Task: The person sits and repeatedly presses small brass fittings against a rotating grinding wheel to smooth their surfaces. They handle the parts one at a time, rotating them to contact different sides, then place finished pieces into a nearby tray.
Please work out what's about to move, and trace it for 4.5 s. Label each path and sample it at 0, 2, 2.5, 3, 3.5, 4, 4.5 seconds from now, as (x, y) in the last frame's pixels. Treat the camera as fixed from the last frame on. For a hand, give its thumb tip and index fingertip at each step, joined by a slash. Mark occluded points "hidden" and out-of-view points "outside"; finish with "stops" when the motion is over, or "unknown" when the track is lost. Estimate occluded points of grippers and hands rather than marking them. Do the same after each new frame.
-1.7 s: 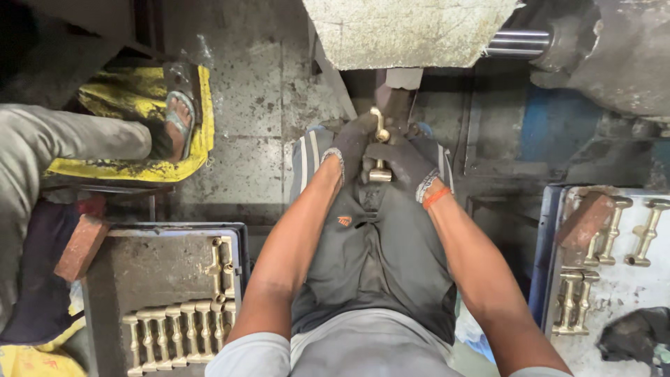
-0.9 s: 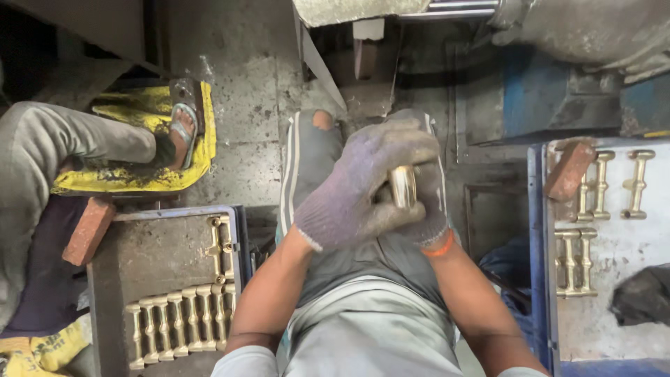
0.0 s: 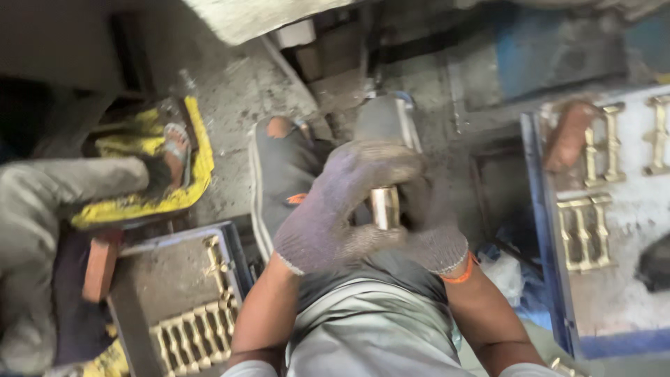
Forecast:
brass fitting: (385, 208) hidden hidden hidden hidden (612, 229) (612, 229)
brass fitting: (229, 322) (233, 325) (237, 287) (315, 240) (331, 218) (338, 121) (334, 95)
left hand: (403, 240)/(409, 168) (223, 301)/(224, 311) (221, 273)/(231, 268) (306, 227)/(315, 220) (336, 214)/(342, 194) (296, 104)/(297, 87) (313, 62)/(314, 58)
right hand: (372, 220)/(389, 169) (390, 140)/(389, 122) (281, 243)/(249, 232) (318, 236)/(285, 219) (327, 218)/(322, 206) (361, 150)/(364, 133) (333, 133)/(328, 121)

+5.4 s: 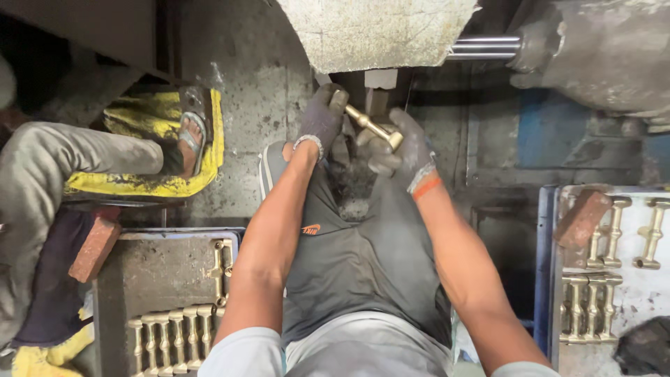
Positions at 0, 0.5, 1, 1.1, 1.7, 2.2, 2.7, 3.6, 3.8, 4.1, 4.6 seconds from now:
brass fitting: (365, 121) (377, 135) (377, 122) (375, 122) (374, 133) (372, 129) (373, 122) (375, 127) (379, 130) (408, 190) (371, 130)
left hand: (349, 80)/(346, 78) (357, 180)/(355, 147) (362, 158)/(358, 131) (354, 153)/(351, 128) (344, 114)/(348, 101) (355, 91)/(359, 84) (341, 109)/(358, 98) (340, 128)/(353, 134) (349, 123)/(355, 133) (371, 170)/(366, 139) (359, 96)/(361, 85)
right hand: (395, 109)/(364, 141) (403, 118)/(404, 91) (391, 90)/(388, 81) (392, 94)/(391, 82) (397, 161)/(403, 141) (396, 144)/(391, 135) (409, 121)/(398, 116) (404, 98)/(398, 98) (413, 101)/(407, 91) (379, 203)/(374, 193) (356, 164)/(360, 150)

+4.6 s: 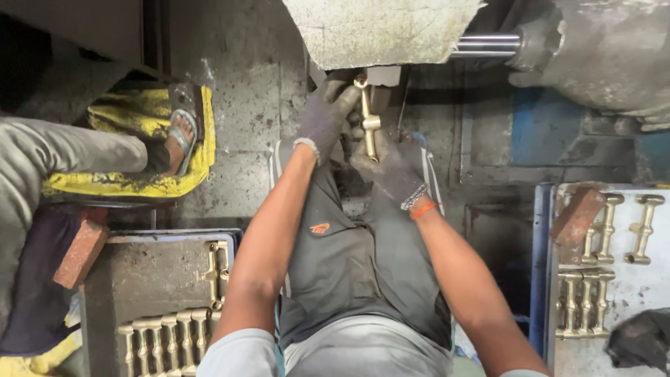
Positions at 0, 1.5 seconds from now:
left hand: (358, 87)/(359, 77) (367, 164)/(357, 135)
right hand: (355, 158)/(359, 144) (393, 102)/(389, 95)

